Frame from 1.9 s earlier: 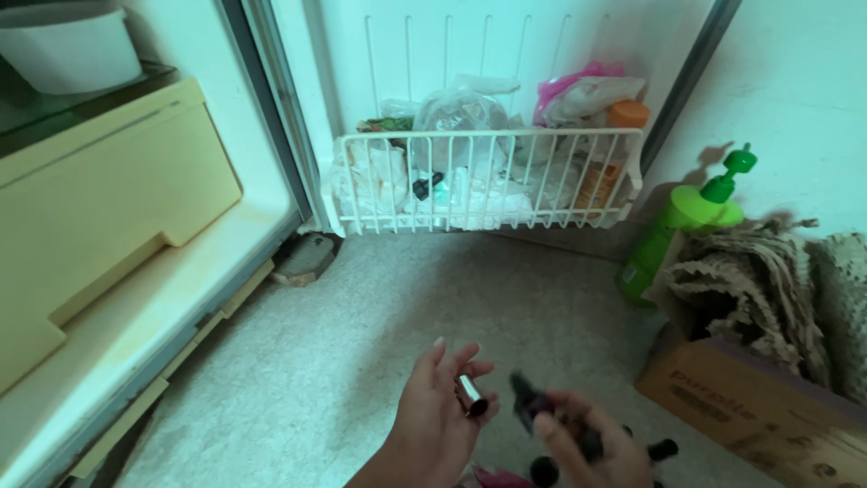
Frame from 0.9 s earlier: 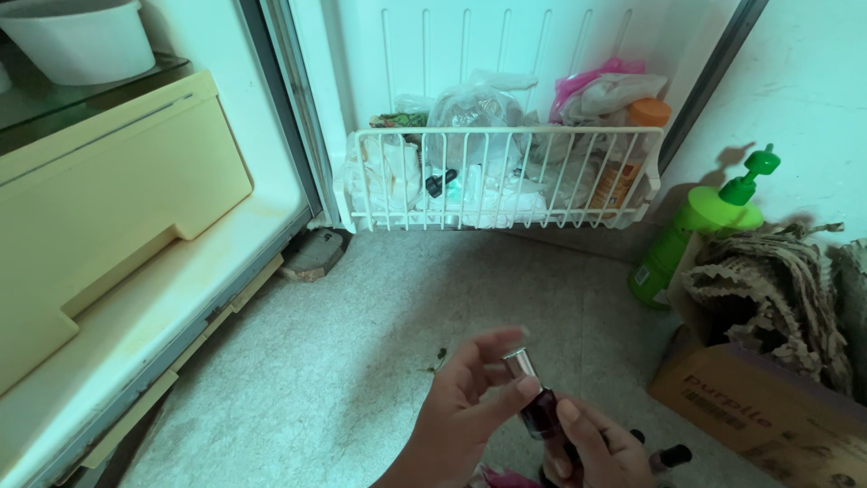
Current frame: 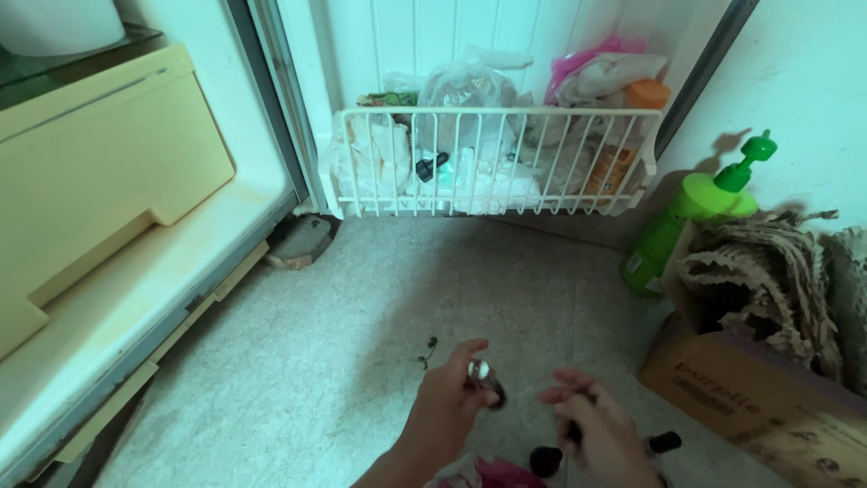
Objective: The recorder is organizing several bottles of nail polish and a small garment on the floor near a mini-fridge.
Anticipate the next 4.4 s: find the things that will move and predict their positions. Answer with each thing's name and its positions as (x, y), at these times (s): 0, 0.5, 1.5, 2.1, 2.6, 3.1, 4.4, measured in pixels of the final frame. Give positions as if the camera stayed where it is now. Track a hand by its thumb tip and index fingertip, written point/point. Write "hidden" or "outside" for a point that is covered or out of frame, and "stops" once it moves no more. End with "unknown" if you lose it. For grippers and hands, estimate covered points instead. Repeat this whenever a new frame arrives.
silver nail polish cap: (480, 373) (492, 393) stops
black round nail polish bottle: (545, 461) (550, 457) (565, 455) (593, 456) (584, 437) (569, 443) (594, 467)
left hand: (491, 397)/(486, 344) (484, 413)/(493, 368) (558, 472)/(564, 450) (595, 477)/(599, 438) (578, 465)/(590, 431) (573, 466)/(569, 439) (572, 380)/(552, 423)
right hand: (566, 393)/(557, 380) (547, 455)/(561, 430) (563, 471)/(564, 446) (628, 440)/(642, 486) (641, 433)/(631, 446) outside outside/(600, 436)

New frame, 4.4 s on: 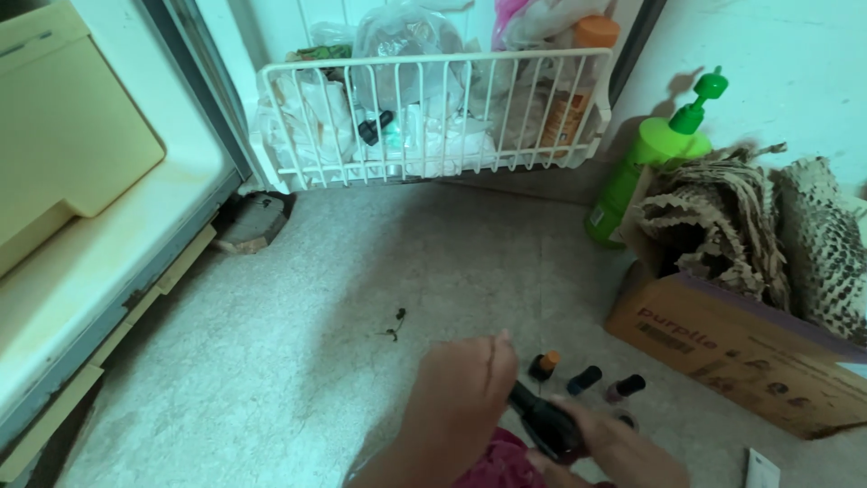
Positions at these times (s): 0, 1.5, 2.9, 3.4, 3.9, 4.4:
black round nail polish bottle: (546, 423) (505, 403) stops
black nail polish bottle with gold cap: (540, 369) (540, 369) (537, 368) (520, 365) (532, 361) (531, 374)
left hand: (514, 341)/(499, 386) (461, 414)/(483, 361) (414, 349)/(424, 306) (541, 358)/(532, 371) (525, 330)/(530, 377) (504, 343)/(504, 379)
right hand: (538, 449)/(556, 392) (515, 436)/(526, 397) (555, 372)/(540, 352) (550, 324)/(563, 378) (560, 309)/(572, 361) (524, 352)/(536, 365)

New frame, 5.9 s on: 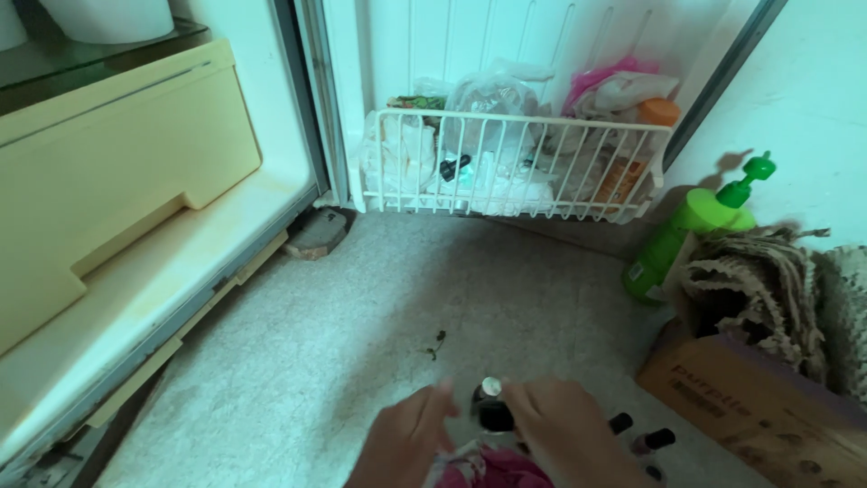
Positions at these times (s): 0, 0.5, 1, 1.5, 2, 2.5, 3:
black nail polish bottle with gold cap: (494, 416) outside outside outside outside hidden hidden
gold nail polish cap with brush: hidden hidden hidden (476, 483) outside hidden hidden
pink patterned garment: (481, 468) (448, 479) (486, 478) outside (454, 461) outside outside
left hand: (444, 403)/(453, 413) (429, 470)/(433, 467) (442, 463)/(431, 446) (419, 424)/(427, 419) outside/(472, 445) (509, 467)/(501, 440) (526, 458)/(502, 439)
right hand: (510, 392)/(528, 426) (524, 458)/(509, 468) unknown

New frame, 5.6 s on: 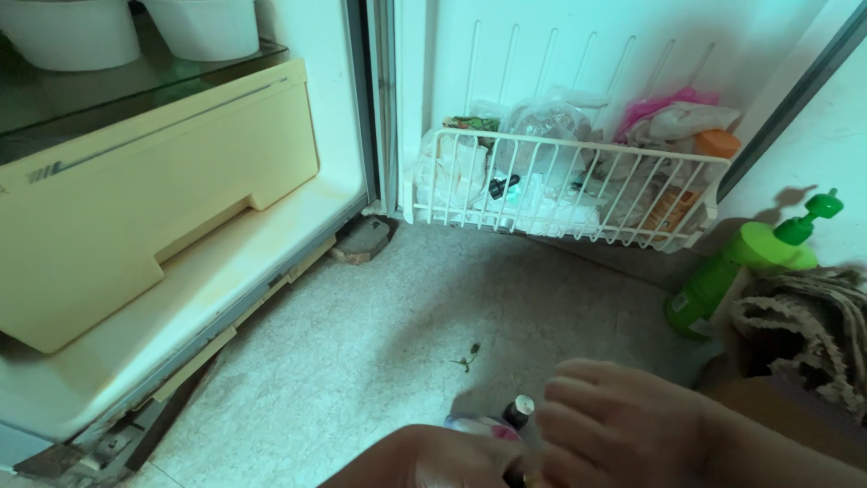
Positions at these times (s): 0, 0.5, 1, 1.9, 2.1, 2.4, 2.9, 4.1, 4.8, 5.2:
black nail polish bottle with gold cap: (516, 474) (511, 393) (508, 412) (433, 380) (419, 381) (422, 378) (429, 374) (426, 365) (435, 371) (430, 348)
gold nail polish cap with brush: hidden hidden (565, 391) (523, 343) (519, 335) (534, 324) (531, 332) (510, 320) (491, 341) (455, 339)
pink patterned garment: (485, 431) (482, 470) (399, 446) stops
left hand: outside/(551, 479) (519, 420)/(507, 421) (524, 450)/(499, 447) (469, 416)/(437, 421) (459, 420)/(429, 417) (464, 418)/(434, 415) (472, 416)/(435, 415) (464, 407)/(432, 412) (453, 416)/(446, 404) (460, 377)/(431, 352)
right hand: (539, 458)/(567, 445) (527, 372)/(552, 392) (569, 418)/(555, 381) (519, 366)/(507, 315) (502, 366)/(495, 303) (517, 356)/(507, 294) (514, 364)/(502, 307) (502, 354)/(480, 299) (511, 357)/(486, 316) (479, 343)/(481, 328)

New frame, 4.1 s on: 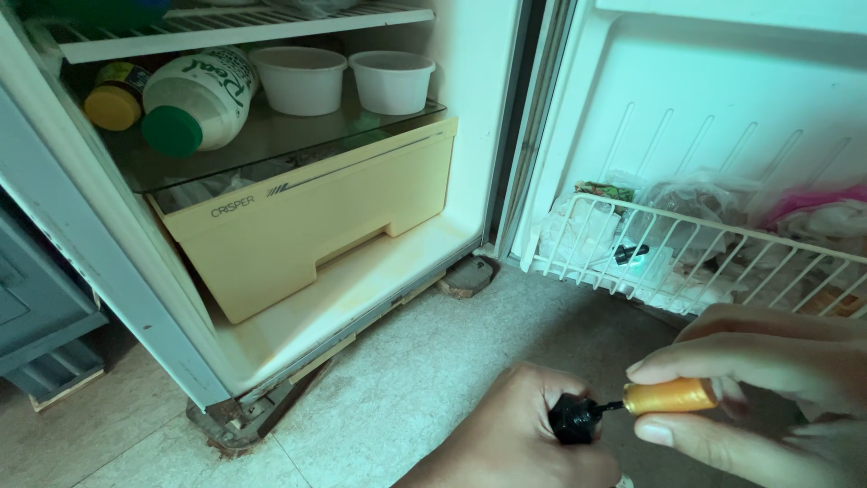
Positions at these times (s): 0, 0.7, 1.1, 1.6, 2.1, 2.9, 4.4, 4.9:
gold nail polish cap with brush: (668, 396) (633, 411) (590, 399) (617, 401) (664, 376) (670, 374) (622, 400) (626, 396)
left hand: (609, 469)/(578, 466) (600, 475)/(589, 462) (603, 438)/(569, 406) (604, 446)/(565, 438) (612, 436)/(569, 426) (622, 437)/(573, 434) (592, 435)/(562, 409) (610, 444)/(584, 417)
right hand: (654, 427)/(638, 368) (654, 431)/(630, 384) (618, 409)/(617, 394) (638, 425)/(614, 385) (680, 394)/(663, 354) (681, 392)/(664, 350) (645, 430)/(617, 391) (649, 423)/(627, 385)

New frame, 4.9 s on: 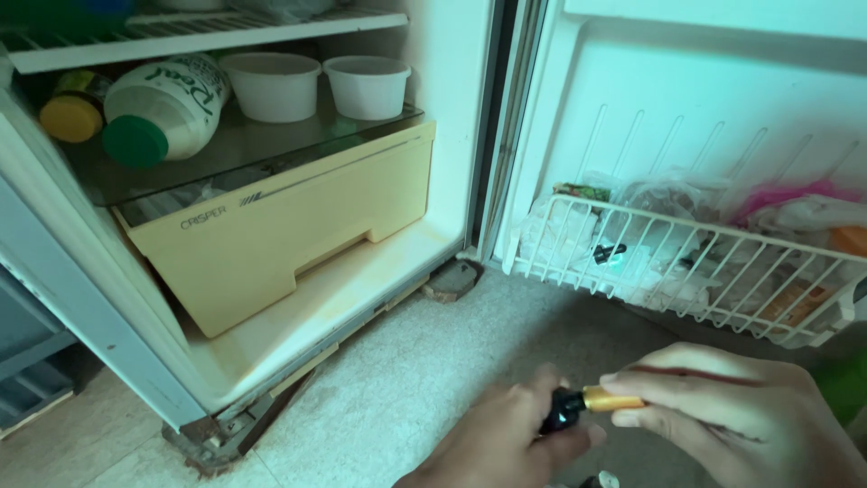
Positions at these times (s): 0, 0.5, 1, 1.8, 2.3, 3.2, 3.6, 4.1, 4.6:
gold nail polish cap with brush: (612, 399) (649, 378) (643, 383) (654, 367) (653, 379) (650, 372) (649, 369) (646, 371) (618, 385)
left hand: (597, 449)/(571, 422) (589, 430)/(553, 416) (597, 431)/(559, 418) (600, 430)/(563, 415) (605, 430)/(564, 417) (607, 433)/(569, 415) (610, 433)/(570, 419) (612, 435)/(570, 421) (613, 443)/(574, 419)
right hand: (635, 425)/(613, 388) (665, 397)/(649, 356) (656, 402)/(644, 359) (666, 382)/(651, 341) (664, 394)/(646, 356) (666, 354)/(672, 366) (669, 357)/(675, 365) (663, 371)/(663, 361) (640, 404)/(623, 378)

